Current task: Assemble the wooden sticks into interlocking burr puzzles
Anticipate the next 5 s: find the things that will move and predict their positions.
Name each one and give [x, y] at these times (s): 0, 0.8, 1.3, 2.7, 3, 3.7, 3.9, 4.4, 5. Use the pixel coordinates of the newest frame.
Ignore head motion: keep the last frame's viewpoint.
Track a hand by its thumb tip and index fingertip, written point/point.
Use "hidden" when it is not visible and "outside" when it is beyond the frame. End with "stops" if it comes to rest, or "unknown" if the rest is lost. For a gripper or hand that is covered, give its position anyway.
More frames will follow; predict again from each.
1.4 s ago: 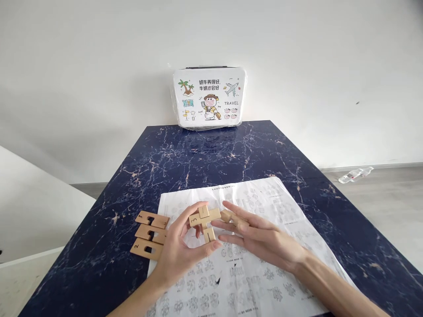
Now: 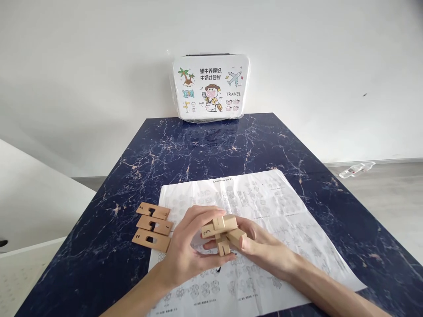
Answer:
partly assembled wooden burr puzzle: [220, 232] [222, 231] [222, 232] [287, 179] stops
notched square wooden stick: [233, 235] [225, 241] [224, 238] [287, 180] stops
flat notched wooden piece marked 3: [153, 210] [153, 210] [153, 210] [153, 210] [156, 214] [211, 213] [222, 207] [212, 198] [199, 185]
flat notched wooden piece marked 1: [153, 225] [153, 225] [153, 225] [153, 225] [155, 229] [209, 227] [222, 222] [209, 215] [209, 215]
flat slotted wooden piece marked 2: [150, 240] [150, 240] [150, 240] [150, 240] [155, 245] [214, 244] [228, 238] [223, 232] [219, 229]
left hand: [237, 259]/[227, 217] [236, 253]/[231, 218] [239, 265]/[230, 218] [205, 233]/[208, 216] [159, 227]/[157, 203] [213, 230]/[208, 208] [227, 226]/[218, 205] [206, 197]/[203, 206] [188, 189]/[196, 195]
right hand: [242, 243]/[211, 229] [229, 250]/[211, 232] [229, 232]/[231, 239] [227, 226]/[230, 237] [227, 227]/[231, 239] [236, 216]/[239, 228] [242, 203]/[243, 214] [229, 219]/[231, 226] [226, 234]/[228, 227]

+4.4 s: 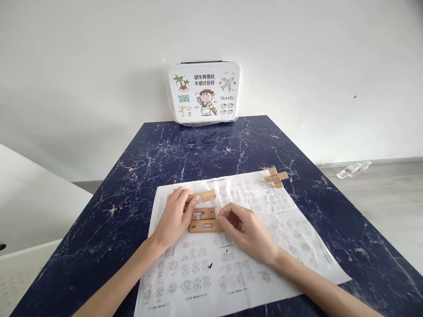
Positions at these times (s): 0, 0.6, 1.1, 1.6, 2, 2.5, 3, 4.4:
flat notched wooden piece marked 3: [202, 197] [188, 185] [188, 187] [191, 200] [190, 192] [195, 190] [199, 194] [202, 202]
flat slotted wooden piece marked 2: [206, 226] [206, 226] [207, 224] [206, 228] [213, 209] [224, 187] [225, 188] [215, 196]
left hand: [197, 197]/[195, 206] [179, 189]/[188, 195] [182, 191]/[189, 198] [188, 195]/[188, 200] [181, 191]/[188, 194] [189, 194]/[192, 194] [190, 198]/[190, 198] [199, 206]/[199, 211]
right hand: [218, 217]/[221, 224] [216, 232]/[219, 225] [216, 231]/[215, 224] [218, 232]/[215, 230] [228, 208]/[223, 211] [241, 190]/[232, 189] [240, 193]/[241, 202] [233, 216]/[224, 208]

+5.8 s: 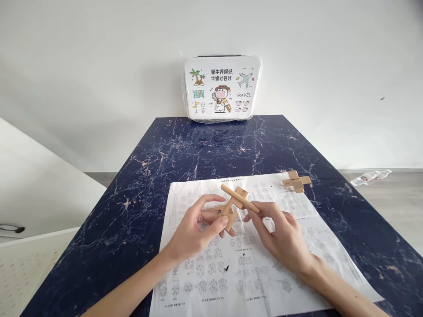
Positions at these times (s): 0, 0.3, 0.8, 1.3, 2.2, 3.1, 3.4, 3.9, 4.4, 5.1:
flat notched wooden piece marked 3: [233, 203] [232, 205] [232, 205] [233, 206] [232, 218] [228, 238] [228, 238] [228, 241] [229, 239] [206, 214]
flat slotted wooden piece marked 2: [240, 198] [239, 200] [237, 202] [236, 204] [236, 208] [233, 228] [234, 230] [235, 236] [235, 235] [209, 205]
left hand: [230, 219]/[228, 204] [229, 222]/[226, 210] [229, 222]/[229, 203] [230, 217]/[228, 206] [225, 214]/[217, 210] [228, 213]/[228, 228] [229, 215]/[226, 228] [231, 218]/[227, 234] [228, 215]/[223, 233] [203, 190]/[202, 209]
right hand: [255, 213]/[251, 210] [255, 215]/[249, 210] [252, 218]/[243, 209] [250, 216]/[246, 211] [252, 219]/[244, 212] [250, 228]/[231, 224] [250, 231]/[233, 228] [239, 237]/[235, 238] [238, 237]/[237, 238] [235, 220]/[226, 211]

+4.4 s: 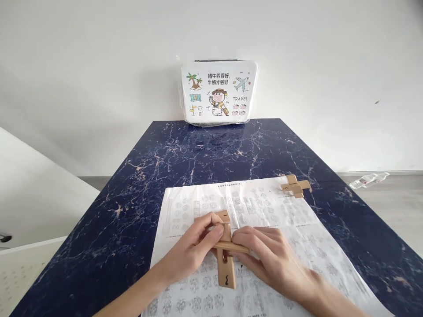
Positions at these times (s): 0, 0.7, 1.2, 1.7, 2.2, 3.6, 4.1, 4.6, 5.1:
flat notched wooden piece marked 3: [225, 251] [202, 221] [203, 225] [203, 225] [204, 229] [210, 241] [212, 243] stops
flat notched wooden piece marked 1: hidden [220, 223] [227, 219] [247, 217] [242, 211] [232, 247] [231, 247] [230, 248] [227, 255]
flat slotted wooden piece marked 2: [231, 247] [205, 212] [205, 215] [207, 215] [208, 217] [207, 238] [207, 238] [209, 240] [216, 242]
left hand: [224, 224]/[219, 244] [198, 197]/[197, 217] [198, 200]/[199, 220] [200, 202]/[199, 220] [201, 203]/[202, 221] [214, 213]/[212, 231] [215, 213]/[215, 231] [214, 214]/[217, 234] [215, 217]/[217, 238]
right hand: [235, 249]/[233, 249] [232, 229]/[222, 219] [244, 214]/[239, 214] [246, 220]/[245, 214] [250, 214]/[245, 231] [239, 246]/[233, 241] [238, 244]/[232, 238] [237, 251]/[222, 248] [238, 253]/[224, 243]

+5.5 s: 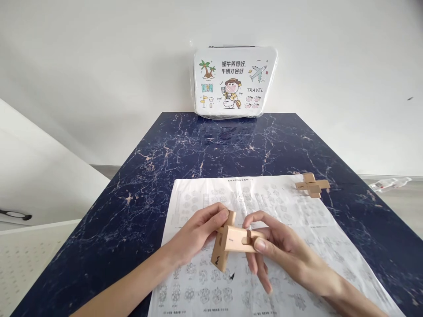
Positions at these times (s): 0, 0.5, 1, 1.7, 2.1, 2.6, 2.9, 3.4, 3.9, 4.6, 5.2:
flat notched wooden piece marked 3: [223, 240] [231, 247] [226, 252] [242, 226] [285, 179] [289, 178] stops
flat notched wooden piece marked 1: [245, 240] [232, 236] [220, 248] [237, 219] [289, 180] stops
flat slotted wooden piece marked 2: [223, 231] [243, 240] [235, 262] [248, 214] [284, 182] [291, 181] stops
left hand: [231, 210]/[225, 230] [232, 213]/[238, 225] [234, 218]/[239, 230] [222, 198]/[233, 209] [210, 192]/[220, 193] [218, 196]/[224, 202] [219, 197]/[224, 203] [220, 199]/[225, 204] [221, 199]/[225, 206] [220, 201]/[223, 207] [200, 185]/[205, 188]
right hand: [251, 239]/[243, 236] [249, 229]/[243, 232] [239, 244]/[234, 248] [259, 219]/[258, 246] [286, 186]/[282, 190] [242, 222]/[244, 233] [240, 226]/[241, 235] [239, 227]/[241, 237] [238, 230]/[240, 240] [235, 228]/[238, 239] [232, 228]/[236, 238]

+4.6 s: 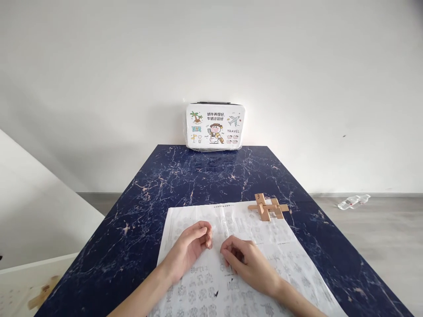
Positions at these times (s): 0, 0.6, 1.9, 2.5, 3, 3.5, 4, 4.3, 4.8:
left hand: [208, 227]/[211, 232] [194, 215]/[197, 217] stops
right hand: [222, 250]/[224, 259] [219, 250]/[222, 259] [274, 204]/[273, 229] [284, 202]/[276, 213] [284, 203]/[283, 219] [276, 204]/[279, 214] [280, 204]/[284, 217] [278, 205]/[285, 217] [278, 203]/[279, 213]

